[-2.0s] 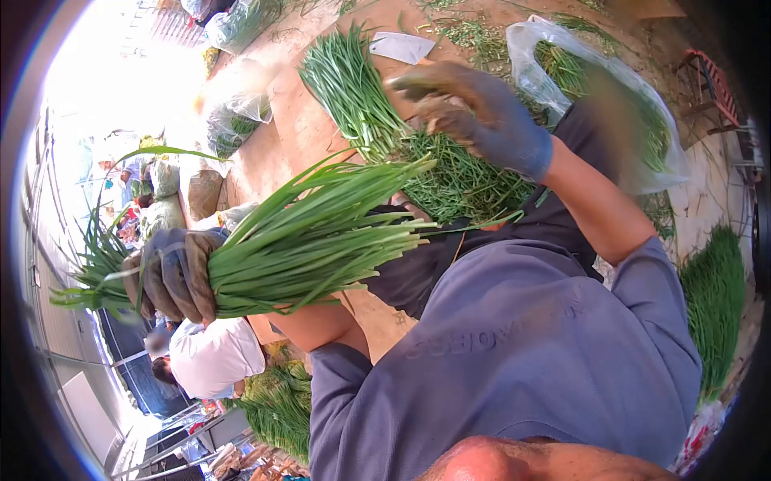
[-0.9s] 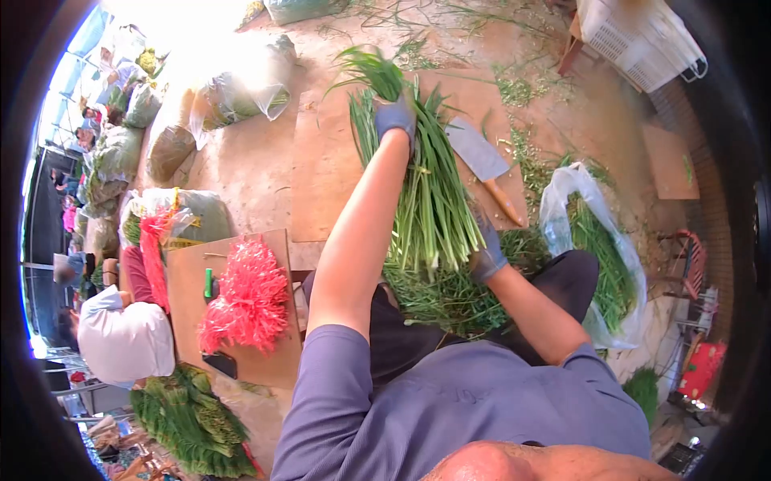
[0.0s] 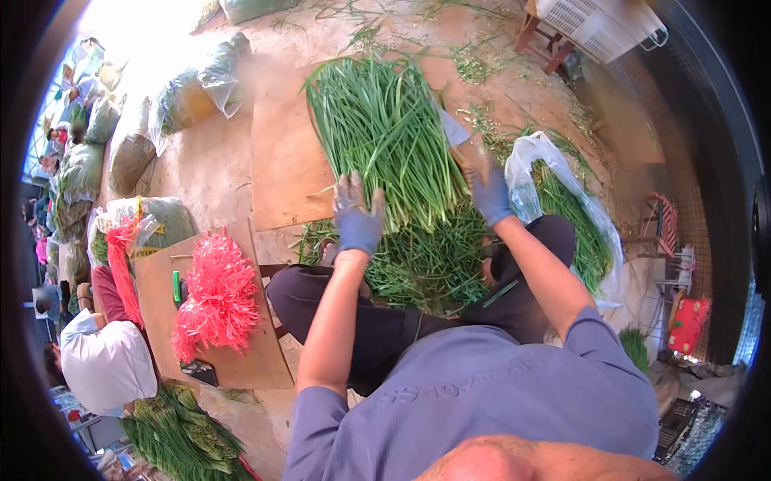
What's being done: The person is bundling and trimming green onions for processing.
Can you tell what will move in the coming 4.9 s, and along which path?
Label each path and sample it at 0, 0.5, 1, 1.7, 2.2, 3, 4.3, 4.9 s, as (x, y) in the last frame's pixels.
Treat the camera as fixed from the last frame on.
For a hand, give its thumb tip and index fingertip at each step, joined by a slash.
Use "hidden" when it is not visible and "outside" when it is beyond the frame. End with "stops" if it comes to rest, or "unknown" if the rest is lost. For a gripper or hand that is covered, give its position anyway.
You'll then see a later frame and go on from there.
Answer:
bunch of green onions: (385, 142) (370, 131) stops
left hand: (377, 193)/(353, 172) (409, 213)/(390, 182) (400, 163)/(401, 135) (396, 145)/(395, 121) (403, 136)/(402, 114) (400, 137)/(397, 115) (404, 134)/(398, 121) (420, 148)/(429, 139)
right hand: (467, 167)/(480, 148) (406, 185)/(422, 161) (450, 99)/(451, 107) (420, 88)/(419, 94) (418, 88)/(417, 97) (410, 99)/(416, 105) (413, 100)/(416, 96) (494, 129)/(479, 141)

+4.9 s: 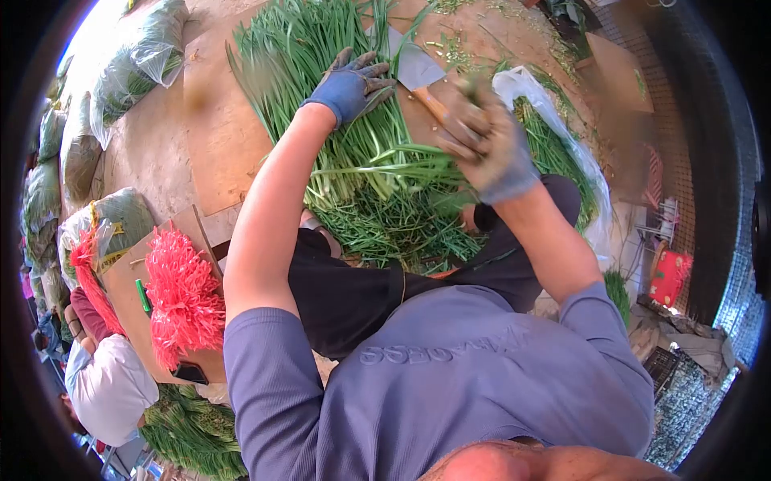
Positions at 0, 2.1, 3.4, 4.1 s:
left hand: (382, 92)/(392, 80) (316, 124)/(311, 96) (350, 116)/(331, 83) (370, 119)/(358, 83)
right hand: (490, 75)/(468, 92) (487, 266)/(486, 249) (338, 32)/(347, 30) (338, 36)/(350, 27)

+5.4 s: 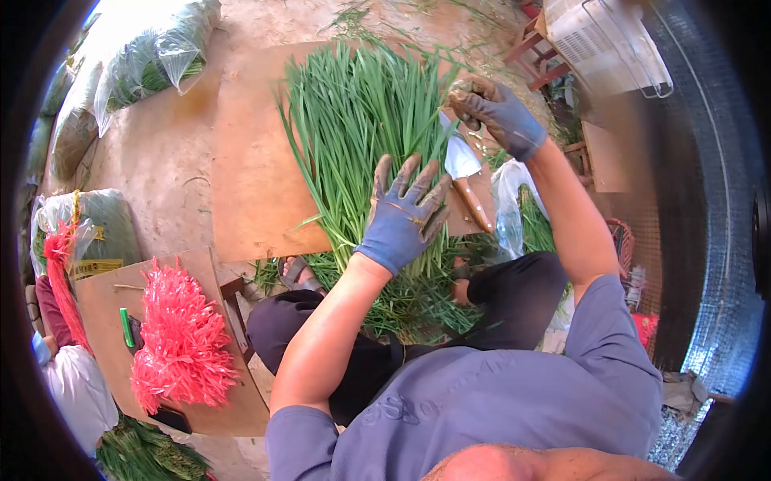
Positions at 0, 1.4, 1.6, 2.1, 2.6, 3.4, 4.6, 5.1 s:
long green onion stalk: hidden (663, 318) (554, 363) hidden hidden hidden hidden hidden
left hand: (442, 210)/(449, 180) (432, 208)/(442, 188) (420, 176)/(428, 158) (427, 302)/(387, 308) (428, 284)/(414, 300) (416, 351)/(396, 348) (400, 358)/(395, 340) (386, 225)/(382, 205)

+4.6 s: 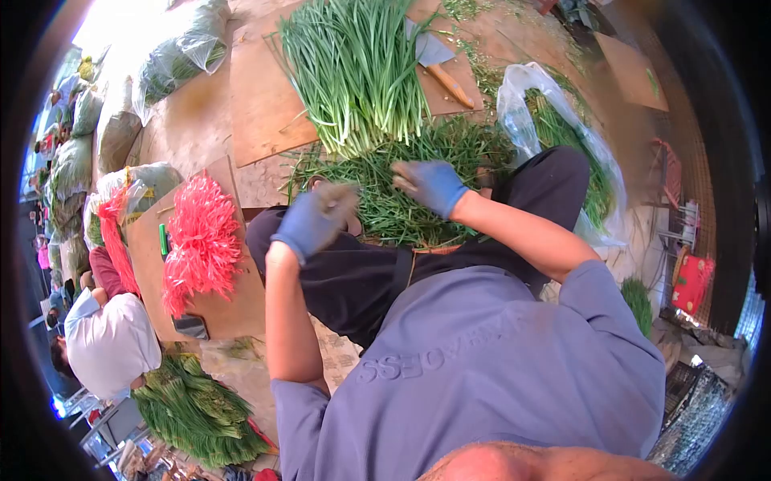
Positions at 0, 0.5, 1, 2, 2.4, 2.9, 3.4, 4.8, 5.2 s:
left hand: (352, 199)/(354, 187) (333, 86)/(331, 75) (365, 93)/(368, 80) (402, 55)/(398, 32) (378, 60)/(354, 39) (384, 58)/(366, 33) unknown
right hand: (402, 183)/(402, 172) (384, 179)/(389, 167) (389, 179)/(394, 172) outside outside (362, 16)/(369, 11) outside (422, 98)/(430, 87) (374, 0)/outside

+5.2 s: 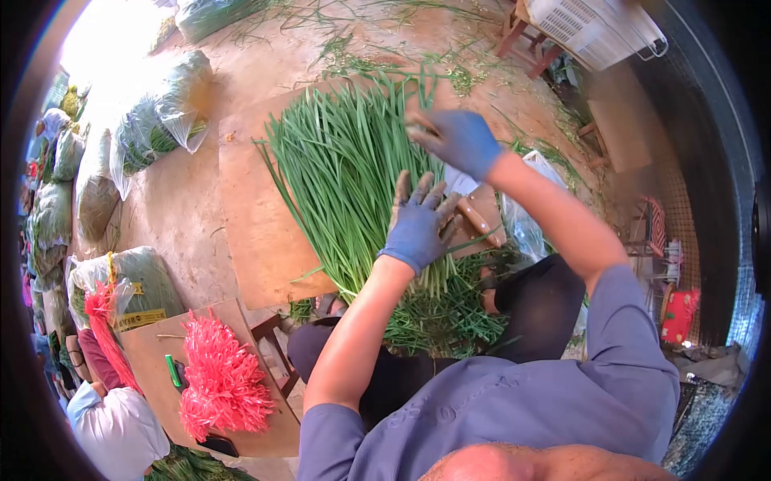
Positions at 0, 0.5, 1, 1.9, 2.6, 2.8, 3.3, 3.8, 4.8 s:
left hand: (453, 220)/(452, 193) (435, 206)/(419, 171) unknown
right hand: (414, 138)/(415, 127) (378, 117)/(375, 113) (468, 46)/(474, 38) (364, 121)/(360, 101) (374, 72)/(376, 67) (358, 114)/(362, 108) (393, 52)/(391, 43) (349, 118)/(360, 115) (329, 75)/(335, 75)

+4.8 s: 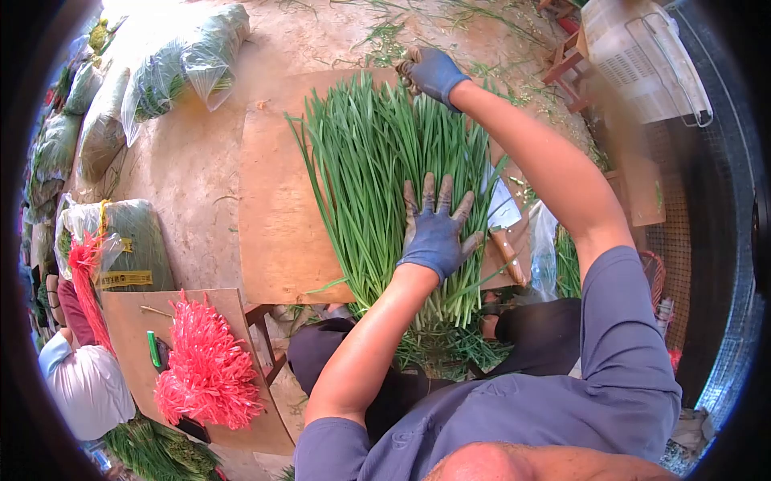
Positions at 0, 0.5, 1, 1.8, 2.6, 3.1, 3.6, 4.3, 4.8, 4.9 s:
bunch of green onions: (398, 190) (398, 190) (398, 190) (398, 190) (398, 190) (398, 190) (393, 173) (388, 180) (387, 187) (392, 195)
right hand: (396, 64)/(401, 65) (427, 41)/(431, 37) (381, 99)/(387, 97) (393, 100)/(386, 94) (514, 42)/(524, 46) (554, 253)/(549, 249) (475, 245)/(485, 236) (465, 259)/(485, 235) (442, 271)/(461, 246) (470, 285)/(485, 259)

